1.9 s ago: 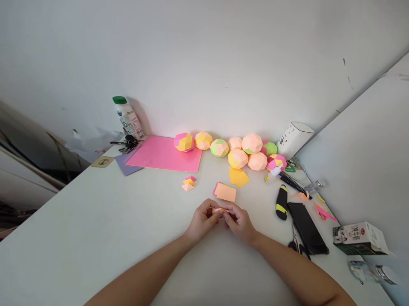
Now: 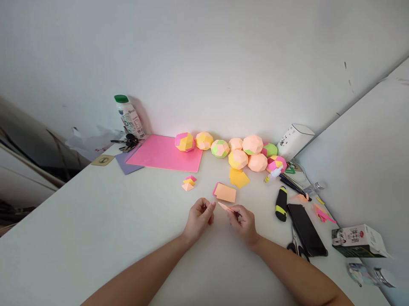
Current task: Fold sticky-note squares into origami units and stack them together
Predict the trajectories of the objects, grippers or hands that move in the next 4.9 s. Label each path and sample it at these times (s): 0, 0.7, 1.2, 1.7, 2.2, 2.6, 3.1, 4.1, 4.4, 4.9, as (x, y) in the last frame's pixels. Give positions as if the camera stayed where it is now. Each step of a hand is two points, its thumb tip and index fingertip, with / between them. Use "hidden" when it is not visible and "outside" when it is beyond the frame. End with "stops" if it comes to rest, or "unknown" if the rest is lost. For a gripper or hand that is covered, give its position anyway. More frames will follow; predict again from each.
peach folded origami unit: (224, 207) (219, 208) (220, 208) (219, 209) (220, 217) (219, 214) stops
left hand: (215, 203)/(211, 213) (218, 205)/(215, 217) (219, 205)/(214, 218) (220, 206)/(218, 215) (220, 206)/(220, 218) (221, 208)/(222, 217) (221, 210)/(225, 217) (222, 212)/(225, 221) (222, 212)/(226, 222) (224, 214)/(225, 222)
right hand: (230, 212)/(229, 216) (221, 221)/(221, 214) (225, 217)/(223, 215) (225, 219)/(219, 216) (228, 220)/(220, 223) (225, 220)/(219, 221) (224, 215)/(224, 219) (225, 212)/(226, 216) stops

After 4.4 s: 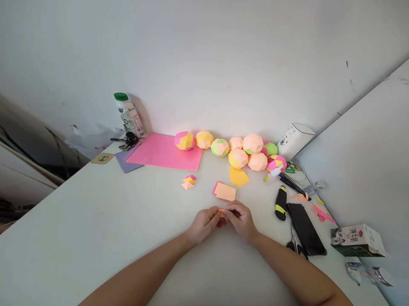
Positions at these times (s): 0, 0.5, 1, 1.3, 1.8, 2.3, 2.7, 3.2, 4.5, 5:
left hand: (222, 211)/(226, 220) (224, 213)/(225, 221) (224, 213)/(222, 218) (223, 209)/(221, 216) (223, 208)/(221, 215) (220, 205)/(220, 215) (221, 206)/(221, 215) (222, 208)/(224, 216) (223, 212)/(219, 219) (222, 208)/(215, 217)

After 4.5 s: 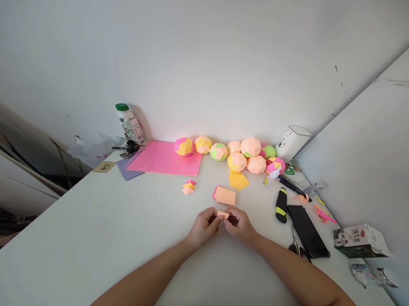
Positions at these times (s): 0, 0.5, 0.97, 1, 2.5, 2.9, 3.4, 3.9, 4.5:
left hand: (223, 215)/(219, 223) (222, 212)/(215, 221) (220, 210)/(217, 219) (219, 209)/(218, 218) (220, 216)/(224, 204) (221, 220)/(225, 206) (222, 218)/(225, 209) (220, 220)/(224, 209) (222, 214)/(220, 219)
right hand: (223, 221)/(226, 223) (226, 219)/(231, 221) (225, 216)/(228, 217) (225, 216)/(228, 217) (225, 213)/(226, 209) (223, 220)/(222, 220) (225, 220)/(228, 223) (226, 220)/(225, 214) (224, 217)/(224, 214)

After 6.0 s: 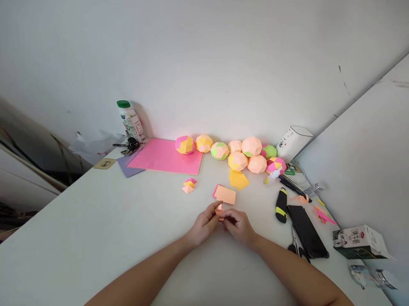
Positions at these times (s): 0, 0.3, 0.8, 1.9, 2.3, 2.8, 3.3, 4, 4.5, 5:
left hand: (220, 214)/(222, 202) (218, 216)/(221, 202) (220, 214)/(222, 204) (222, 219)/(226, 208) (223, 218)/(227, 210) (221, 216)/(225, 209) (218, 213)/(224, 207) (217, 209)/(223, 211) (217, 206)/(219, 208) (217, 205)/(216, 209)

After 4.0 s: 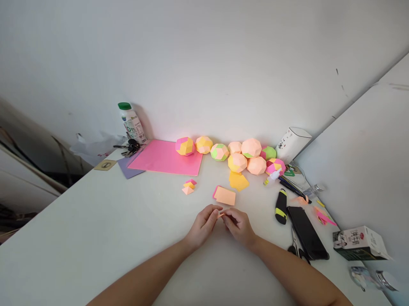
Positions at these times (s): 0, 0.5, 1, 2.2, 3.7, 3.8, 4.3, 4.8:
peach folded origami unit: (221, 214) (220, 213) (219, 213) (182, 195) (187, 196) stops
left hand: (217, 210)/(223, 212) (217, 207)/(219, 209) (217, 206)/(216, 210) (236, 256)/(236, 226) (222, 221)/(227, 223) (222, 221)/(226, 222) (216, 208)/(221, 211) (216, 208)/(221, 211)
right hand: (224, 216)/(220, 218) (224, 216)/(223, 220) (224, 215)/(222, 219) (190, 193)/(190, 197) (232, 202)/(226, 203) (232, 202)/(228, 204) (233, 202)/(230, 207) (236, 200)/(233, 203)

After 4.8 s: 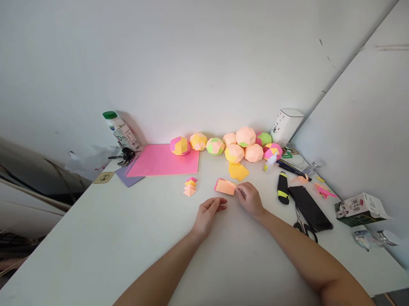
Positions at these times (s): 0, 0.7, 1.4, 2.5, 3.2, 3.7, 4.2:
peach sticky-note square: (226, 187) (225, 187) (225, 187) (225, 187) (227, 190) (221, 203) (223, 199)
left hand: (219, 199)/(224, 201) (219, 200)/(224, 202) (220, 200)/(224, 202) (226, 204)/(229, 194) (216, 195)/(224, 196) (218, 195)/(223, 198) (224, 199)/(227, 201)
right hand: (238, 189)/(236, 192) (232, 193)/(233, 194) (231, 195)/(232, 193) (232, 196)/(232, 195) (237, 193)/(232, 195) (229, 210)/(224, 206) (228, 200)/(230, 206)

